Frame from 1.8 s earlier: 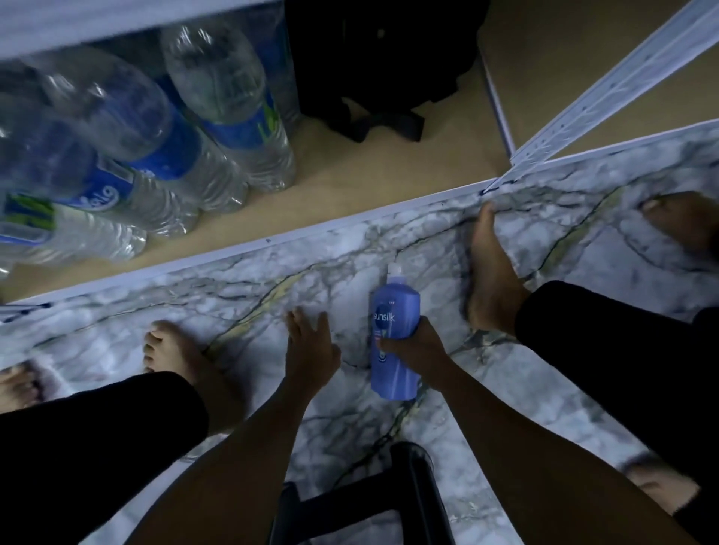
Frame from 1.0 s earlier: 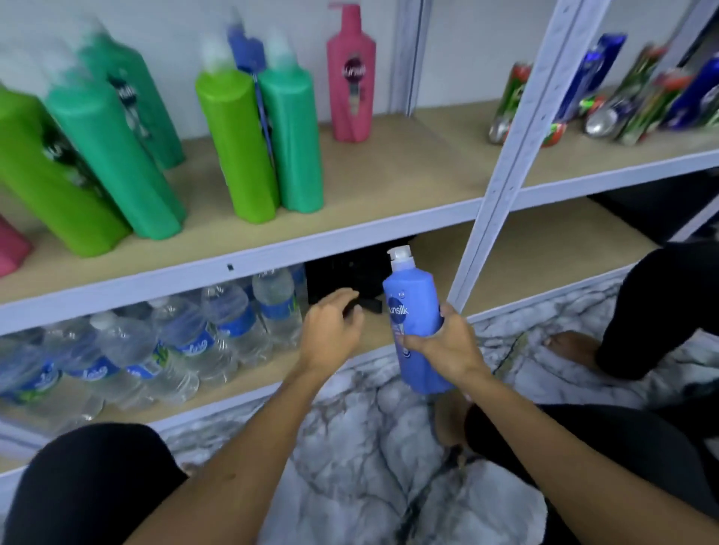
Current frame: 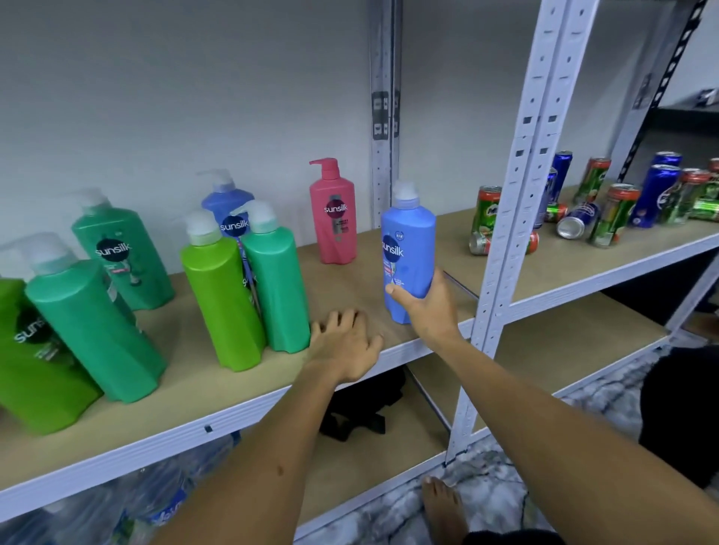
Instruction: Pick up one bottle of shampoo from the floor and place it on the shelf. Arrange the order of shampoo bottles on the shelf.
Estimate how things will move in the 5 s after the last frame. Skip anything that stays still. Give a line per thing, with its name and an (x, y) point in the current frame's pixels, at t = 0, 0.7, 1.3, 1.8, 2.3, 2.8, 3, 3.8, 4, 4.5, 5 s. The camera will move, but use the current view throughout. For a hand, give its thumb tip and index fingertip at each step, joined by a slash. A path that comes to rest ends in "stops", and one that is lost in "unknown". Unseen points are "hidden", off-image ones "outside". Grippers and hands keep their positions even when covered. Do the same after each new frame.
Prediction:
blue pump shampoo bottle: (408, 256) (376, 259) stops
left hand: (377, 332)/(363, 316) (376, 327)/(348, 308) (375, 328)/(347, 304) (365, 346)/(343, 318) (311, 431)/(300, 365) outside outside outside outside (306, 286)/(292, 303) outside
right hand: (386, 289)/(410, 268) (380, 321)/(389, 303) (389, 321)/(384, 301) (394, 333)/(397, 327) (395, 396)/(401, 338) outside/(361, 534) outside outside outside (348, 234)/(346, 236) outside

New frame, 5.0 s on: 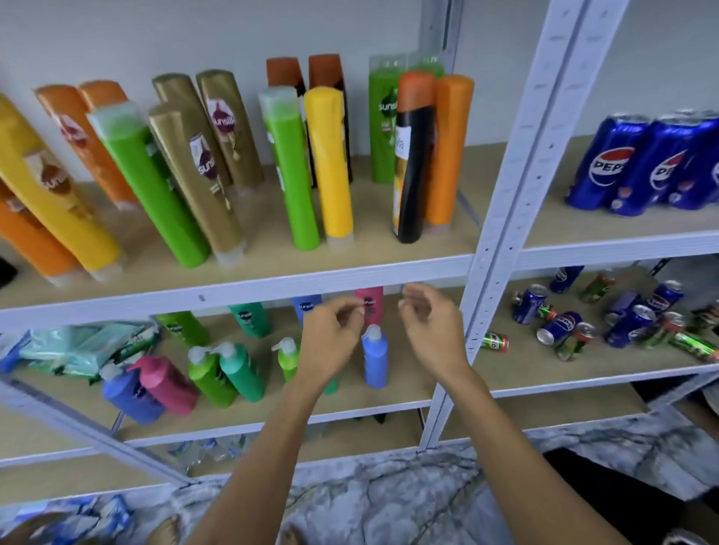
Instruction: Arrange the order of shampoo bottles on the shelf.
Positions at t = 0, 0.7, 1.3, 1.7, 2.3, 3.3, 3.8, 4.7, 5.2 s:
orange Sunsilk bottle: (448, 152) (448, 155) (454, 155) (451, 156) (451, 162) (229, 212) (101, 213) (99, 211) (60, 202)
black Shayla bottle with orange cap: (412, 157) (411, 161) (406, 155) (404, 153) (407, 153) (384, 159) hidden hidden hidden
yellow Sunsilk bottle: (54, 193) (54, 193) (54, 193) (54, 193) (54, 193) (54, 193) (54, 193) outside outside
left hand: (357, 313)/(366, 307) (404, 205)/(398, 177) (412, 198)/(395, 178) (412, 202)/(393, 183) (411, 204)/(388, 188) (163, 278)/(170, 266) (60, 261)/(43, 243) (84, 274)/(62, 282) (50, 282)/(24, 275)
right hand: (404, 303)/(403, 289) (433, 193)/(456, 163) (440, 204)/(461, 170) (432, 197)/(460, 169) (431, 212)/(459, 183) (228, 271)/(244, 242) (96, 269)/(128, 233) (115, 283)/(127, 230) (77, 272)/(96, 231)

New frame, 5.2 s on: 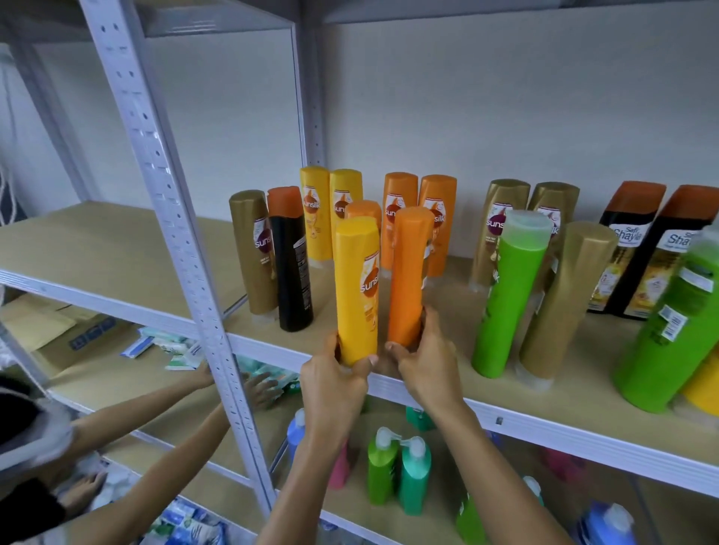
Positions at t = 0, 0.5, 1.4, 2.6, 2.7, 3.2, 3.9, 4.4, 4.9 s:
yellow Sunsilk bottle: (357, 290) (352, 290) (271, 274) (224, 262) (226, 263) (261, 263) (286, 254) (289, 256) (292, 260)
black Shayla bottle with orange cap: (290, 258) (290, 258) (290, 258) (297, 263) (298, 262) (321, 275) (324, 275) (322, 274) (329, 280)
left hand: (376, 352)/(352, 335) (372, 351)/(349, 332) (308, 338)/(290, 324) (261, 326)/(250, 304) (260, 325)/(251, 306) (284, 322)/(272, 309) (297, 306)/(283, 298) (297, 308)/(284, 299) (276, 330)/(284, 323)
right hand: (387, 344)/(412, 309) (378, 340)/(407, 305) (334, 369)/(341, 337) (280, 300)/(308, 268) (275, 306)/(306, 268) (296, 330)/(330, 291) (301, 328)/(332, 296) (298, 326)/(333, 294) (313, 340)/(337, 300)

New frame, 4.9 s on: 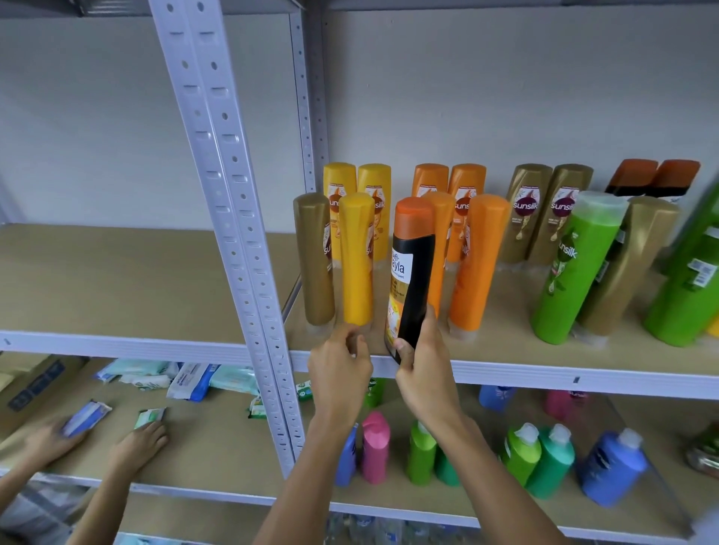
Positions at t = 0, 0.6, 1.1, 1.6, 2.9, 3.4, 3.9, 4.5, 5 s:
black Shayla bottle with orange cap: (409, 279) (512, 294) (673, 303) outside outside outside outside stops
left hand: (356, 337)/(361, 329) (461, 354)/(473, 356) (592, 367)/(602, 361) outside outside outside outside outside outside
right hand: (402, 340)/(419, 297) (496, 365)/(507, 320) (639, 373)/(651, 324) outside outside outside outside outside outside

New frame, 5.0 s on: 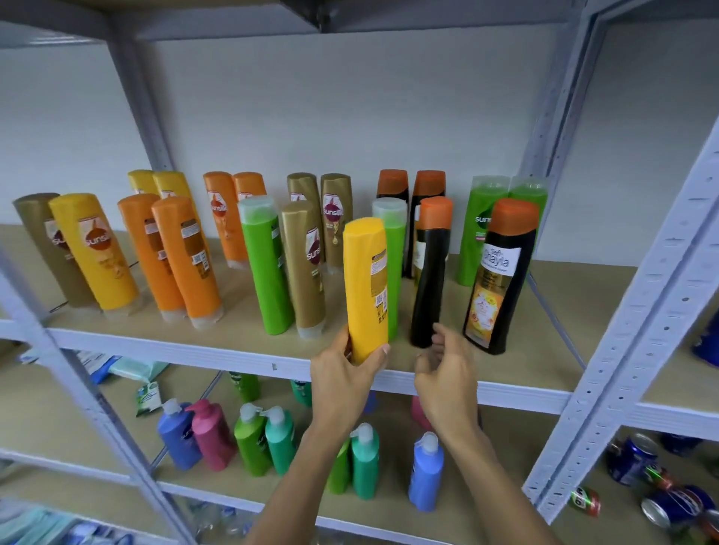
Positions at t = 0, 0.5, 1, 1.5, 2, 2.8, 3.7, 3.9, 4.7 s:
yellow Sunsilk bottle: (366, 289) (168, 281) (20, 285) outside (46, 262) (67, 251) (49, 250) stops
gold Sunsilk bottle: (52, 249) (52, 249) (52, 249) (51, 251) (35, 172) (94, 189) (55, 246) (72, 265) (195, 274)
left hand: (387, 343)/(369, 336) (200, 332)/(187, 328) (53, 326)/(34, 319) (30, 312)/(17, 305) (59, 301)/(44, 301) (87, 294)/(69, 290) (56, 289)/(56, 276) (102, 304)/(77, 283) (205, 313)/(194, 302)
right hand: (424, 356)/(432, 325) (248, 351)/(247, 329) (14, 193)/(20, 175) outside/(35, 202) (2, 143)/(32, 131) (64, 145)/(77, 133) (19, 207)/(44, 181) (16, 226)/(46, 198) (248, 317)/(266, 303)

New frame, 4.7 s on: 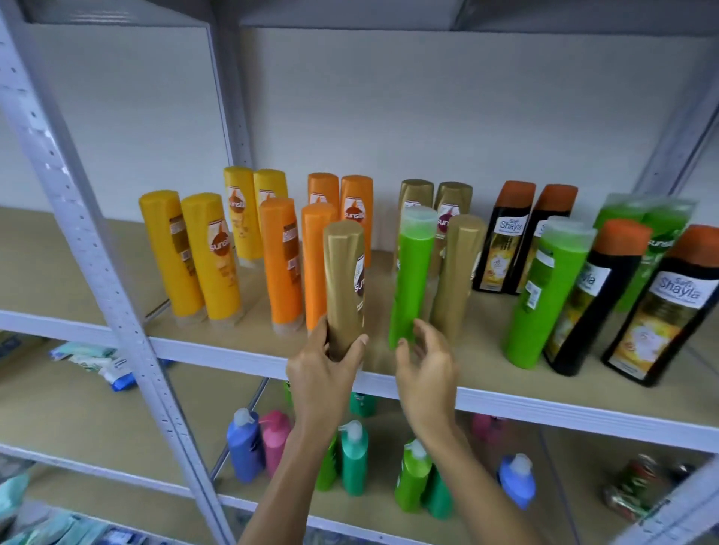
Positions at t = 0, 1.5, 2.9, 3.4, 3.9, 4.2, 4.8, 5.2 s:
black Shayla bottle with orange cap: (595, 298) (595, 298) (595, 298) (595, 298) (589, 290) (596, 295) (578, 321) (580, 321)
gold Sunsilk bottle: (345, 289) (386, 283) (411, 281) stops
green Sunsilk bottle with clear cap: (411, 278) (451, 306) (506, 303) (658, 343) (703, 339) (705, 338) (649, 317) (660, 321)
left hand: (364, 334)/(340, 319) (397, 337)/(379, 302) (409, 351)/(381, 311) (562, 374)/(554, 349) (607, 351)/(559, 333) (603, 354)/(565, 333) (582, 385)/(555, 371) (586, 383)/(559, 370)
right hand: (402, 339)/(411, 322) (421, 367)/(444, 340) (482, 358)/(509, 328) (609, 406)/(628, 387) (654, 398)/(676, 367) (656, 398)/(679, 364) (610, 371)/(633, 342) (617, 378)/(640, 347)

